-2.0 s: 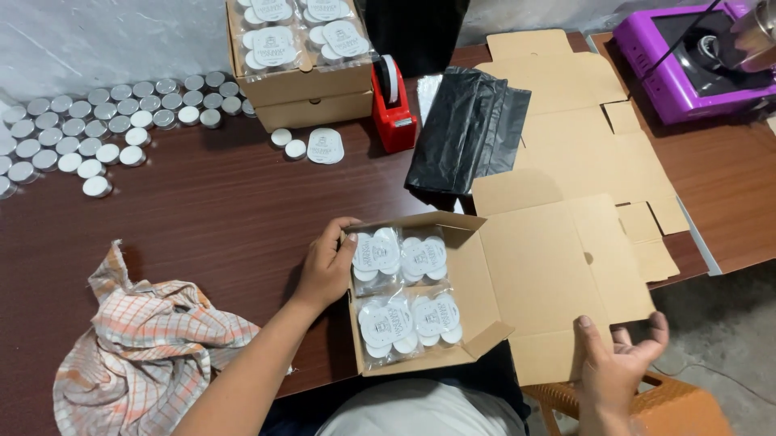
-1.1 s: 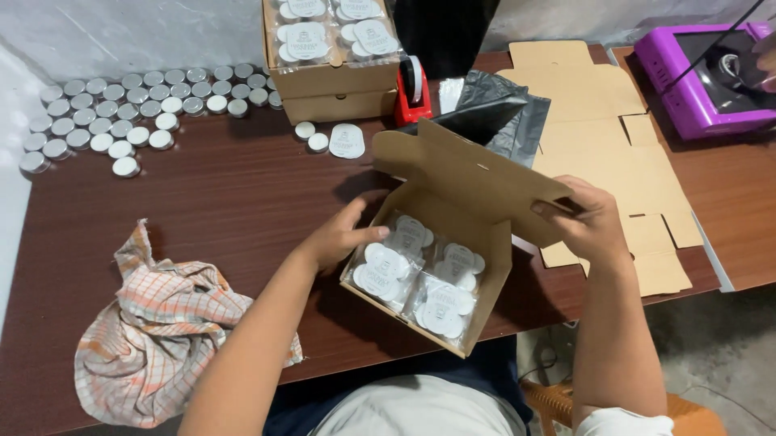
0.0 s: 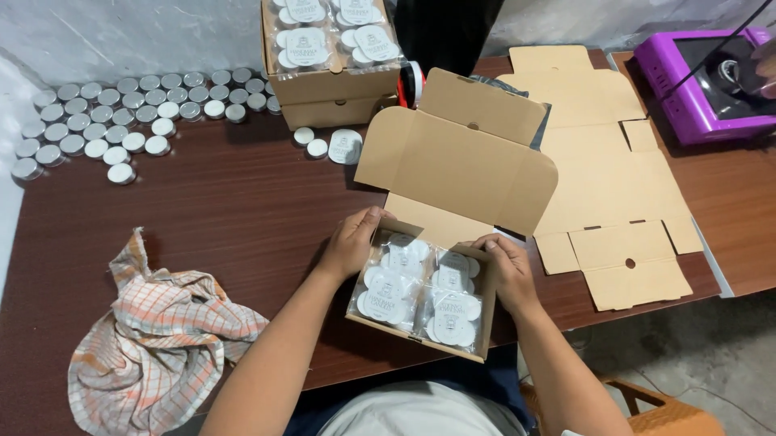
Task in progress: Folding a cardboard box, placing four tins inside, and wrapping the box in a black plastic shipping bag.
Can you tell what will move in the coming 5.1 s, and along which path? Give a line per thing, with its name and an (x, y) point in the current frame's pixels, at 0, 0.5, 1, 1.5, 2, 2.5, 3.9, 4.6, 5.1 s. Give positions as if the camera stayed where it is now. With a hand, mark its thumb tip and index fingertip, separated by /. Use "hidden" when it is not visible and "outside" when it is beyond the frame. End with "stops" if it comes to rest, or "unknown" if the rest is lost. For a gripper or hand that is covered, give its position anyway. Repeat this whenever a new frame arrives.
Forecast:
left hand: (374, 205)/(394, 216) (386, 212)/(352, 162) (383, 212)/(382, 186) (383, 219)/(384, 186) (388, 238)/(382, 193) (389, 231)/(371, 200) (374, 244)/(379, 219) (370, 231)/(372, 217) (375, 252)/(386, 202)
right hand: (485, 240)/(467, 246) (478, 247)/(542, 205) (492, 242)/(517, 208) (490, 249)/(518, 220) (489, 242)/(504, 216) (497, 253)/(508, 235) (468, 258)/(490, 235) (460, 278)/(472, 257) (481, 273)/(478, 235)

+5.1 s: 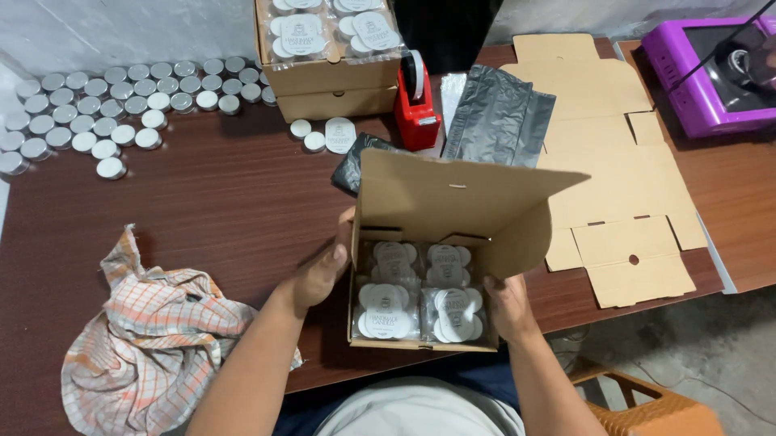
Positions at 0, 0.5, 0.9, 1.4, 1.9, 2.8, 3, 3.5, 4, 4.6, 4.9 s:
brown cardboard box of tins: (423, 279) (425, 287) (425, 288) (425, 281) (426, 281) (431, 288) (433, 294) (432, 295) (427, 289) stops
left hand: (376, 253)/(387, 199) (330, 228)/(377, 217) (357, 237)/(385, 219) (321, 254)/(372, 186) (306, 274)/(372, 184) (344, 328)/(367, 247) (353, 359)/(372, 265) (360, 417)/(384, 284) (360, 349)/(374, 285) (386, 355)/(376, 320) (392, 355)/(384, 330)
right hand: (483, 271)/(480, 232) (512, 276)/(489, 238) (529, 282)/(495, 230) (499, 259)/(489, 225) (485, 251)/(484, 223) (527, 269)/(492, 238) (535, 310)/(485, 258) (508, 398)/(490, 283) (469, 340)/(478, 291) (460, 354)/(484, 316) (473, 347)/(481, 318)

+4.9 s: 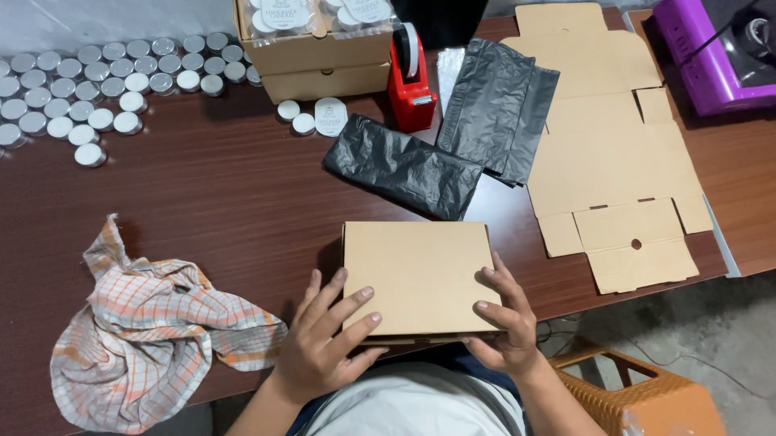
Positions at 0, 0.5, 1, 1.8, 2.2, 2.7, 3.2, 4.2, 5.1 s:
brown cardboard box of tins: (420, 280) (417, 280) (415, 280) (385, 288) (383, 289) (391, 324) stops
black plastic shipping bag: (403, 167) (403, 167) (403, 167) (408, 174) (404, 167) (373, 189) (379, 228) (428, 273) (428, 231)
left hand: (386, 345)/(377, 321) (392, 340)/(389, 328) (384, 326)/(338, 261) (355, 323)/(315, 265) (356, 322)/(316, 266) (367, 252)/(325, 184) (381, 233)/(385, 228) (308, 177)/(376, 168) (291, 243)/(301, 231)
right hand: (469, 337)/(478, 307) (466, 344)/(468, 309) (468, 312)/(494, 258) (461, 244)/(463, 211) (469, 205)/(467, 204) (481, 177)/(473, 174) (411, 253)/(414, 204) (487, 266)/(474, 257) (575, 205)/(564, 207)

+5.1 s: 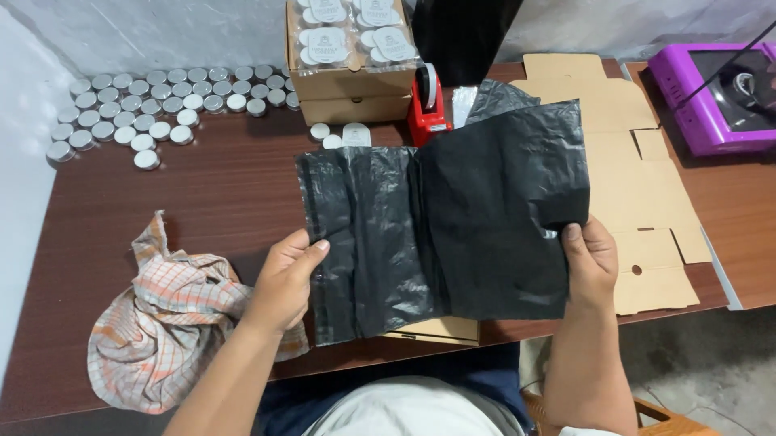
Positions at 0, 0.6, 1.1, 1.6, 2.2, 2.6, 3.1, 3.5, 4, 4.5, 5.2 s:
brown cardboard box of tins: (434, 329) (434, 329) (413, 291) (451, 283) (487, 256) (452, 265) (428, 278) (426, 283) (432, 290) (433, 290) (418, 303)
black plastic shipping bag: (443, 228) (281, 200) (253, 232) (157, 196) (303, 220) (294, 210) (284, 209) (292, 204) (311, 203) stops
left hand: (314, 248)/(324, 238) (204, 251)/(177, 225) (176, 240)/(152, 227) (218, 177)/(233, 134) (386, 222)/(361, 241) (377, 225)/(350, 250) (373, 234)/(360, 250) (377, 245)/(390, 216) (396, 270)/(395, 234) (403, 315)/(385, 278) (381, 326)/(371, 295)
right hand: (574, 224)/(564, 225) (481, 352)/(470, 233) (458, 360)/(461, 270) (496, 354)/(505, 279) (508, 341)/(546, 278) (464, 342)/(504, 281) (455, 357)/(481, 287) (446, 362)/(472, 288) (482, 297)/(491, 237) (409, 211)/(389, 182) (390, 211)/(388, 207)

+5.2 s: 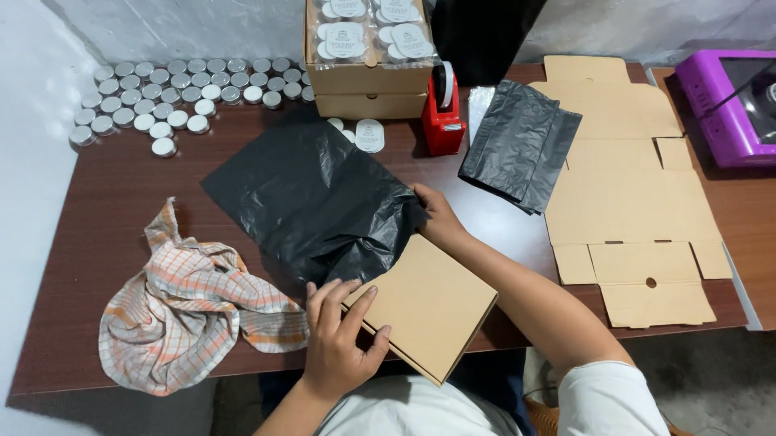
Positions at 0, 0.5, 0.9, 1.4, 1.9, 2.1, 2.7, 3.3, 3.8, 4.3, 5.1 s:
brown cardboard box of tins: (421, 305) (408, 315) (404, 329) (395, 346) (399, 349) (398, 351) (400, 367) (400, 367) hidden hidden hidden
black plastic shipping bag: (318, 203) (320, 209) (329, 215) (344, 219) (355, 223) (356, 226) (355, 230) (375, 265) (403, 306) (405, 293) (401, 288)
left hand: (384, 325)/(375, 293) (381, 328)/(316, 288) (370, 333)/(317, 298) (320, 313)/(320, 299) (322, 319)/(325, 309) (327, 325)/(328, 316) (335, 340)/(335, 341) (343, 376)/(334, 382) (363, 407)/(354, 384) (357, 365)/(350, 361) (338, 350)/(345, 369)
right hand: (399, 210)/(398, 206) (401, 227)/(404, 219) (410, 234)/(416, 229) (418, 258)/(424, 247) (425, 263)/(434, 258) (430, 266)/(440, 268) (432, 269)/(442, 275) (452, 315)/(454, 323) (486, 377)/(472, 353) (463, 362)/(464, 316) (469, 336)/(476, 351)

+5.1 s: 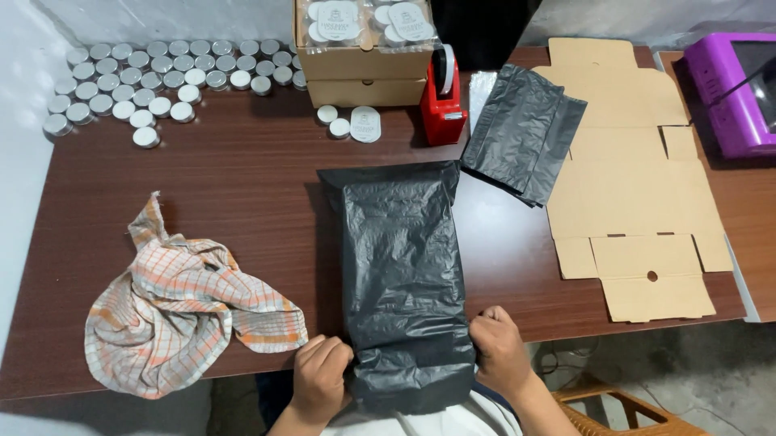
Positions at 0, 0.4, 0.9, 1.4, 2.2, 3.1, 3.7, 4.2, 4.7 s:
brown cardboard box of tins: hidden hidden hidden (396, 199) (405, 218) hidden hidden hidden hidden
black plastic shipping bag: (400, 285) (405, 289) (428, 251) (415, 205) (416, 220) (420, 194) (417, 224) (420, 233) (422, 233)
left hand: (336, 349)/(344, 368) (320, 365)/(340, 377) (276, 263)/(301, 250) (298, 125)/(284, 132) (283, 114)/(278, 114) (351, 200)/(357, 175) (335, 216)/(303, 211) (250, 243)/(263, 221) (304, 256)/(268, 226)
right hand: (471, 334)/(477, 349) (470, 372)/(468, 344) (534, 230)/(534, 191) (544, 102)/(539, 95) (534, 127)/(569, 80) (490, 187)/(501, 177) (514, 198)/(530, 188) (575, 233)/(567, 205) (543, 251)/(579, 191)

